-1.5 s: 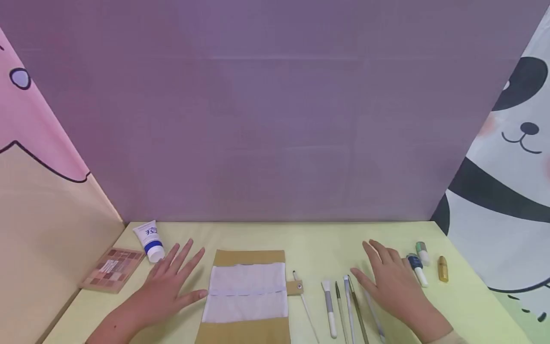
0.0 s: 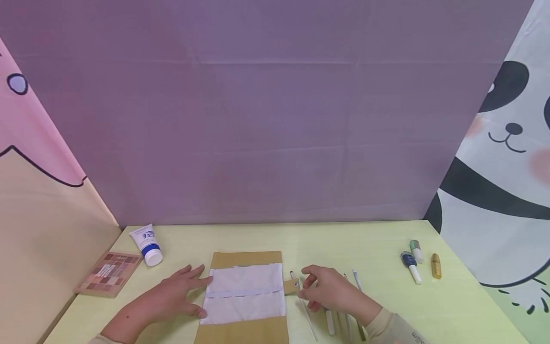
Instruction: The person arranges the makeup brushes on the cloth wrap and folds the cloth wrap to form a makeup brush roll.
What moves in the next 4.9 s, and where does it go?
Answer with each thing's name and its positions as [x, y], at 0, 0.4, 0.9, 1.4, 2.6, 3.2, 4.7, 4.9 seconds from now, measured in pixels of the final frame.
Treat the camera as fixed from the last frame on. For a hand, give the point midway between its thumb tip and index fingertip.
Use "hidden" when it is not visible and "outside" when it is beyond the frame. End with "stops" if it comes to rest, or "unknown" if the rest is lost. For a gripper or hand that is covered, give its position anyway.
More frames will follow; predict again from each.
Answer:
thin white makeup brush: [304, 306] [304, 306] [304, 306] [299, 312] [306, 290] [307, 286] [286, 258] [278, 255]
right hand: [292, 280] [291, 280] [293, 282] [290, 290] [297, 282] [295, 278] [277, 249] [270, 245]

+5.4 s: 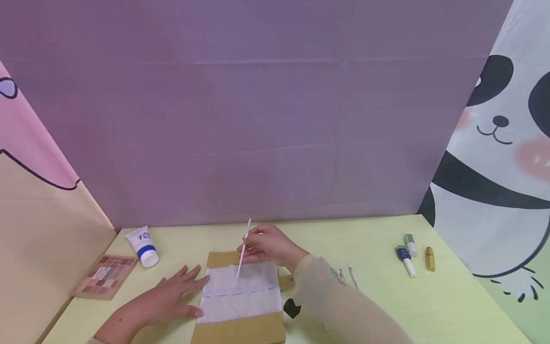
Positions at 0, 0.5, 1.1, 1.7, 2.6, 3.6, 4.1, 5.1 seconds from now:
thin white makeup brush: [243, 251] [220, 259] [218, 261] [214, 271] [213, 279] [211, 285] [210, 291] [209, 295]
right hand: [236, 240] [216, 246] [213, 249] [208, 262] [212, 255] [208, 259] [208, 264] [207, 275]

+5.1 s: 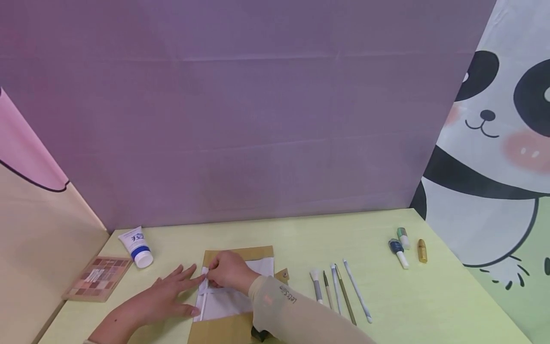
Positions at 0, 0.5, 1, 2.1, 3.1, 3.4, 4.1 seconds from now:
right hand: [203, 274] [203, 276] [205, 268] [292, 253] [305, 284] [304, 285] [304, 278]

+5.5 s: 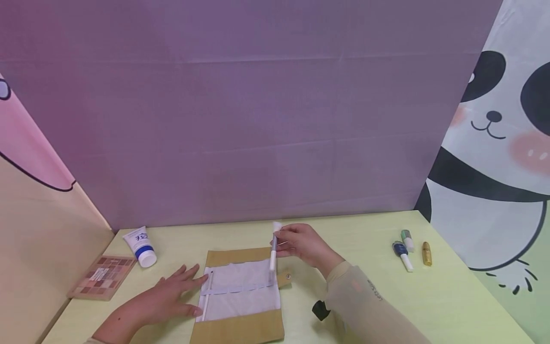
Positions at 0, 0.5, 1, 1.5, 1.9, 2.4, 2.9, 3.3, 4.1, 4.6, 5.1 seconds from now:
wide white and silver makeup brush: [274, 247] [244, 252] [229, 261] [222, 269] [221, 282] [221, 289] [220, 289] [219, 293] [221, 296] stops
right hand: [266, 235] [239, 238] [224, 245] [217, 254] [216, 265] [217, 273] [217, 272] [215, 278] [217, 279] [216, 273] [217, 278]

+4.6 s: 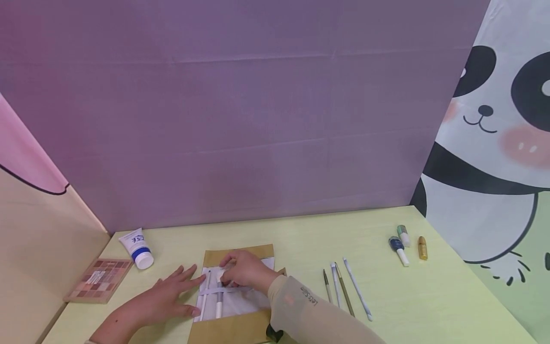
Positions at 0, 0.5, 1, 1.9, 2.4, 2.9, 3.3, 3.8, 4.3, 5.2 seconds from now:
dark-tipped makeup brush with beige handle: [329, 296] [329, 296] [329, 296] [329, 296] [329, 296] [333, 302] [332, 301] [326, 283] [308, 260] [248, 245]
right hand: [214, 273] [215, 278] [220, 283] [268, 246] [311, 272] [321, 284] [317, 280] [314, 262] [302, 238] [241, 227]

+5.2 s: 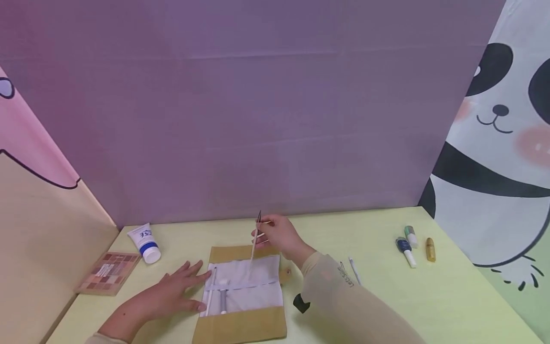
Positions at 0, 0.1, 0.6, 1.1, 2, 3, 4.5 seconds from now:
dark-tipped makeup brush with beige handle: [254, 244] [249, 248] [240, 259] [238, 269] [236, 281] [236, 289] [235, 297]
right hand: [247, 225] [243, 228] [233, 239] [231, 250] [228, 260] [228, 261] [243, 248]

